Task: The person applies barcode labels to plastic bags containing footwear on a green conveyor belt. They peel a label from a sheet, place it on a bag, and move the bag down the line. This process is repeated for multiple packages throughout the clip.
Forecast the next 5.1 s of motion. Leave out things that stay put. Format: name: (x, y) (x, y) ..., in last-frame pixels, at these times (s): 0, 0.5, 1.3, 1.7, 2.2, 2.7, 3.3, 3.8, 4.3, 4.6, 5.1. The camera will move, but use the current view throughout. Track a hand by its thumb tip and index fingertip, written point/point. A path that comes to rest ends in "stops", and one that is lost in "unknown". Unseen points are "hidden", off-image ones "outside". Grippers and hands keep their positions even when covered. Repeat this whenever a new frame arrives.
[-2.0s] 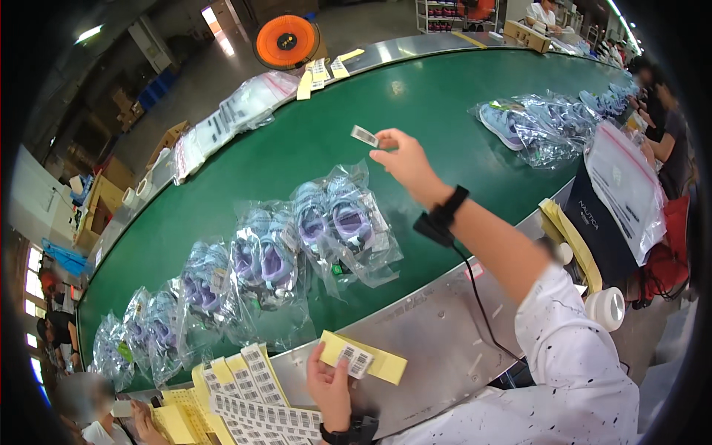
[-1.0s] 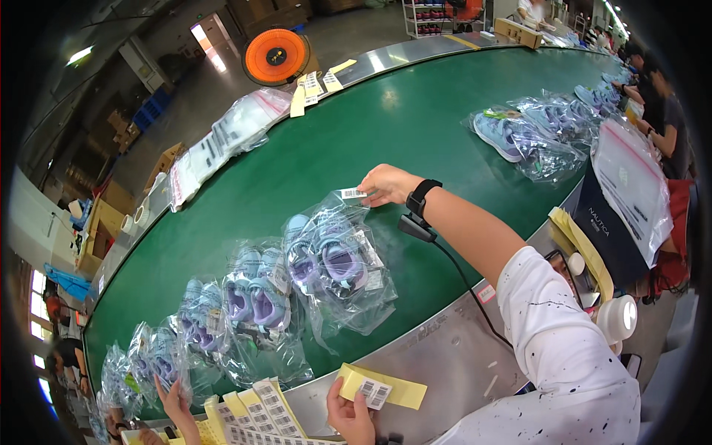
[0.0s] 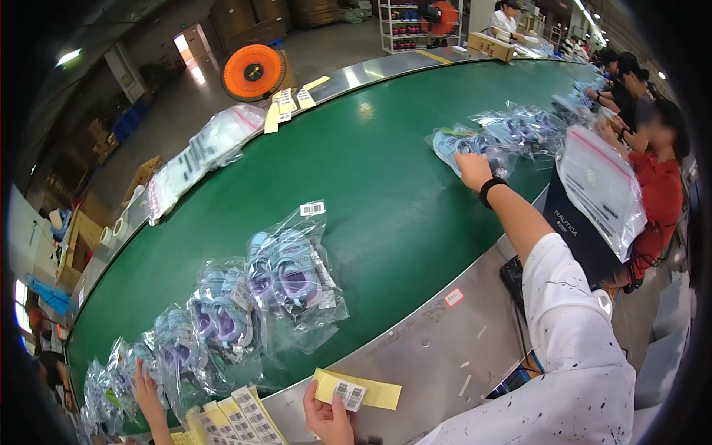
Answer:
short yellow barcode label strip: (356, 392) (310, 388) (338, 408) (347, 394) (355, 387) (356, 387) (356, 387) (355, 390) (353, 389) (343, 386) (347, 389)
bagged blue shoes with green tag: (464, 150) (364, 235) (364, 235) (364, 235) (327, 241) (319, 248) (310, 251) (291, 262) stops
bagged pair of blue shoes: (512, 130) (512, 130) (512, 130) (512, 130) (512, 130) (512, 130) (512, 130) (483, 142) (429, 175) (354, 247) (354, 247)
white barcode label: hidden hidden (339, 391) (345, 324) (372, 167) (355, 187) (346, 199) (335, 205) (335, 205) hidden hidden
left hand: (336, 398)/(314, 381) (306, 400)/(282, 386) (309, 403)/(295, 388) (331, 393)/(307, 375) (340, 393)/(315, 377) (343, 392)/(318, 377) (341, 392)/(315, 378) (342, 395)/(317, 380) (342, 391)/(318, 375) (329, 394)/(311, 379) (334, 382)/(328, 369)
right hand: (457, 167)/(453, 160) (321, 378)/(310, 366) (330, 384)/(332, 381) (341, 302)/(342, 297) (361, 195)/(369, 172) (359, 186)/(361, 184) (345, 201)/(348, 197) (489, 156)/(492, 156) (392, 202)/(394, 201) (319, 346)/(324, 335) (352, 366)/(351, 361)

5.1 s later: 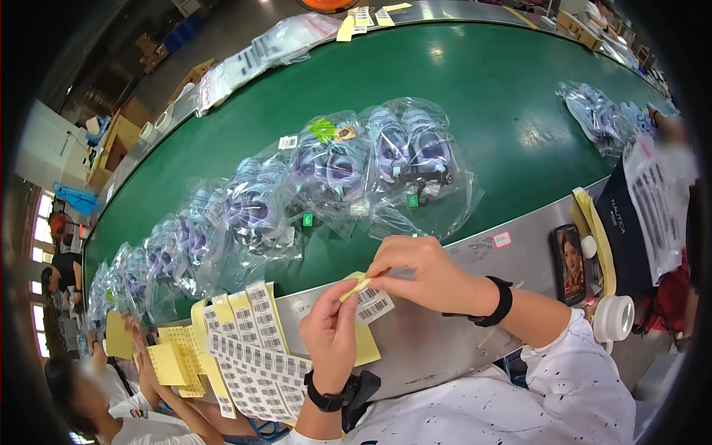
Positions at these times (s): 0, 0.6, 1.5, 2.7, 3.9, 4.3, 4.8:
short yellow barcode label strip: (365, 309) (385, 304) (413, 314) (416, 313) (387, 298) stops
white barcode label: (365, 294) (426, 123) (432, 101) (432, 125) hidden hidden hidden
white barcode label: (375, 307) (367, 309) (381, 311) (382, 307) (393, 285) stops
left hand: (352, 298)/(350, 281) (366, 306)/(347, 280) (382, 306)/(363, 288) (388, 303)/(367, 282) (375, 284)/(368, 266) (376, 289)/(370, 273) (380, 288)/(373, 272)
right hand: (380, 283)/(380, 276) (453, 126)/(454, 122) (441, 98)/(442, 100) (515, 103)/(515, 101) (399, 276)/(397, 267) (403, 277)/(401, 268) (417, 279)/(408, 267)

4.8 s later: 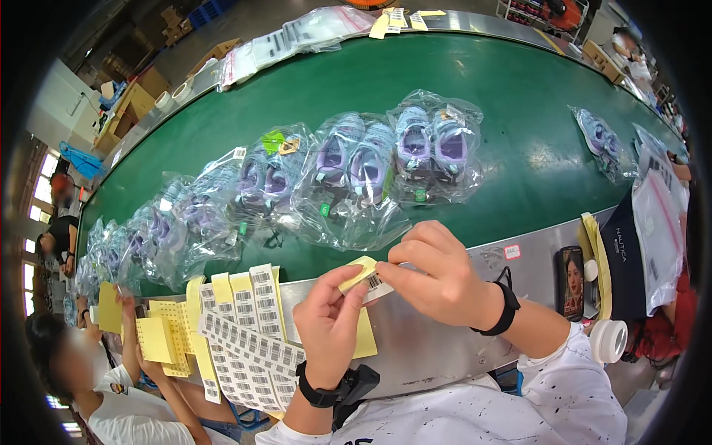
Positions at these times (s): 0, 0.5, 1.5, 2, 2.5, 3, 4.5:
short yellow barcode label strip: (365, 298) (366, 297) (393, 312) (392, 305) (387, 363) (296, 431) hidden
long yellow barcode label strip: (251, 343) (251, 343) (251, 343) (251, 343) (251, 343) (251, 343) (449, 356)
bagged pair of blue shoes: (435, 145) (435, 145) (411, 162) (406, 164) (384, 175) stops
white barcode label: (376, 286) (374, 282) (465, 114) (449, 114) (445, 127) stops
left hand: (360, 285)/(356, 268) (368, 284)/(361, 260) (390, 312)/(383, 296) (395, 318)/(389, 302) (362, 390)/(368, 388) (301, 440)/(302, 440) (424, 353)/(413, 322)
right hand: (400, 281)/(392, 266) (403, 283)/(399, 268) (471, 113)/(469, 117) (452, 113)/(452, 113) (479, 100)/(464, 94) (372, 380)/(370, 363) (451, 318)/(452, 334)

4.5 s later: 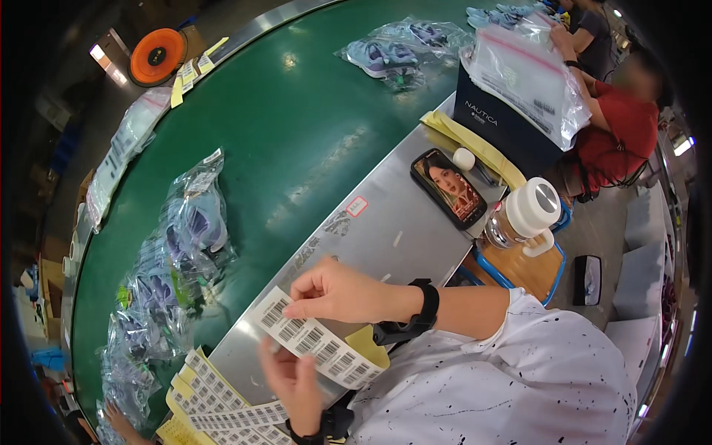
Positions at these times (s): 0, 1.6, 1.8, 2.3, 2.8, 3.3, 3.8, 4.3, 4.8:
long yellow barcode label strip: (317, 343) (327, 363) (316, 348) (327, 332) (326, 333) (332, 328) (331, 324) (331, 323) (320, 317)
bagged pair of blue shoes: (384, 60) (384, 60) (384, 60) (355, 63) (215, 172) (243, 211) (237, 213) (226, 218) (200, 232)
bagged pair of blue shoes: (428, 39) (428, 39) (428, 39) (428, 39) (428, 39) (428, 39) (428, 39) (428, 39) (352, 41)
white barcode label: (273, 310) (277, 333) (221, 276) (330, 65) (162, 215) (210, 124) (221, 129) (220, 149) (205, 166)
left hand: (302, 350)/(279, 329) (287, 338)/(269, 323) (281, 337)/(261, 319) (290, 327)/(273, 317) (290, 326)/(275, 315) (301, 328)/(285, 315) (304, 326)/(289, 315) (305, 327)/(290, 315) (297, 323)/(280, 314)
right hand: (286, 314)/(305, 323) (299, 328)/(299, 321) (248, 242)/(248, 233) (359, 82)/(339, 66) (201, 225)/(169, 198) (222, 148)/(221, 125) (231, 125)/(235, 124) (228, 146)/(227, 141) (376, 61)/(380, 59)

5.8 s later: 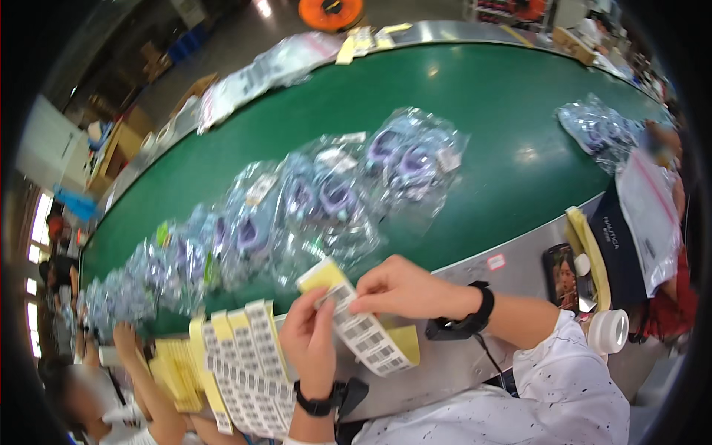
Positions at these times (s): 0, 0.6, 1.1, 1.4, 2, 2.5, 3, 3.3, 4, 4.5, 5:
long yellow barcode label strip: (358, 325) (377, 337) (388, 334) (386, 323) (405, 333) (410, 335) (410, 334) (415, 334) (414, 325) (418, 321) (414, 316)
bagged pair of blue shoes: (412, 159) (412, 159) (412, 159) (412, 159) (373, 165) (371, 169) (372, 165) (376, 165) (366, 168) stops
bagged pair of blue shoes: (590, 128) (590, 128) (590, 128) (590, 128) (590, 128) (590, 128) (590, 128) (590, 128) (568, 126) (535, 145) (439, 161)
white barcode label: (337, 295) (347, 312) (365, 304) (415, 242) (419, 93) (439, 88) (417, 104) (415, 108) (404, 119) stops
left hand: (328, 306)/(317, 286) (350, 310)/(344, 294) (358, 311)/(346, 292) (365, 309)/(340, 283) (390, 323)/(366, 301) (393, 329)/(372, 304) (396, 330)/(375, 308) (400, 331)/(380, 309) (402, 321)/(379, 301) (408, 313)/(385, 291) (380, 293)/(371, 281)
right hand: (356, 308)/(371, 309) (374, 293)/(363, 280) (389, 298)/(390, 292) (426, 222)/(425, 223) (397, 132)/(414, 113) (419, 122)/(429, 106) (409, 119)/(408, 120) (402, 123)/(403, 122) (553, 135)/(554, 136) (507, 131)/(503, 124) (401, 281)/(397, 276)

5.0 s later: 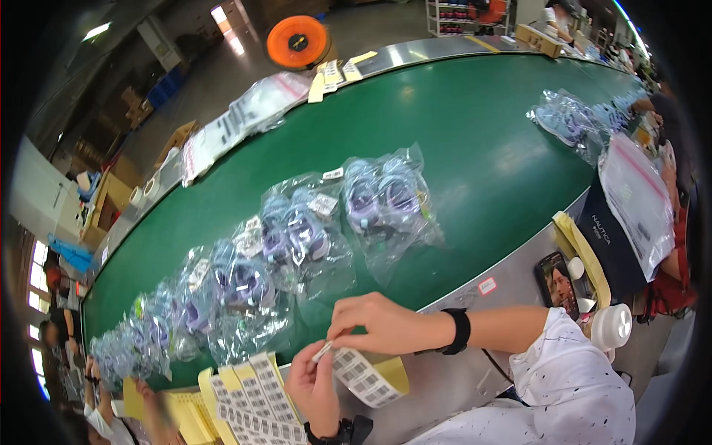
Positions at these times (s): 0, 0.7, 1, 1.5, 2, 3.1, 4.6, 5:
long yellow barcode label strip: (364, 376) (383, 355) (379, 358) (383, 359) (380, 359) (379, 350) (431, 374) (427, 355)
bagged pair of blue shoes: (386, 204) (386, 204) (374, 209) (372, 215) (349, 221) stops
bagged pair of blue shoes: (564, 120) (564, 120) (564, 120) (564, 120) (564, 120) (564, 120) (564, 120) (404, 200)
white barcode label: (326, 349) (423, 128) (427, 141) (401, 155) (388, 165) stops
white barcode label: hidden hidden hidden hidden hidden (362, 343) (425, 106) (437, 125)
left hand: (330, 353)/(321, 342) (365, 355)/(345, 338) (362, 359)/(342, 341) (366, 358)/(346, 340) (362, 360)/(341, 343) (359, 354)/(334, 337) (414, 355)/(403, 330) (392, 342)/(375, 326)
right hand: (342, 344)/(340, 338) (415, 154)/(428, 130) (420, 161)/(425, 145) (401, 154)/(404, 154) (449, 138)/(452, 137) (392, 214)/(383, 204) (429, 125)/(434, 112) (430, 154)/(436, 135)

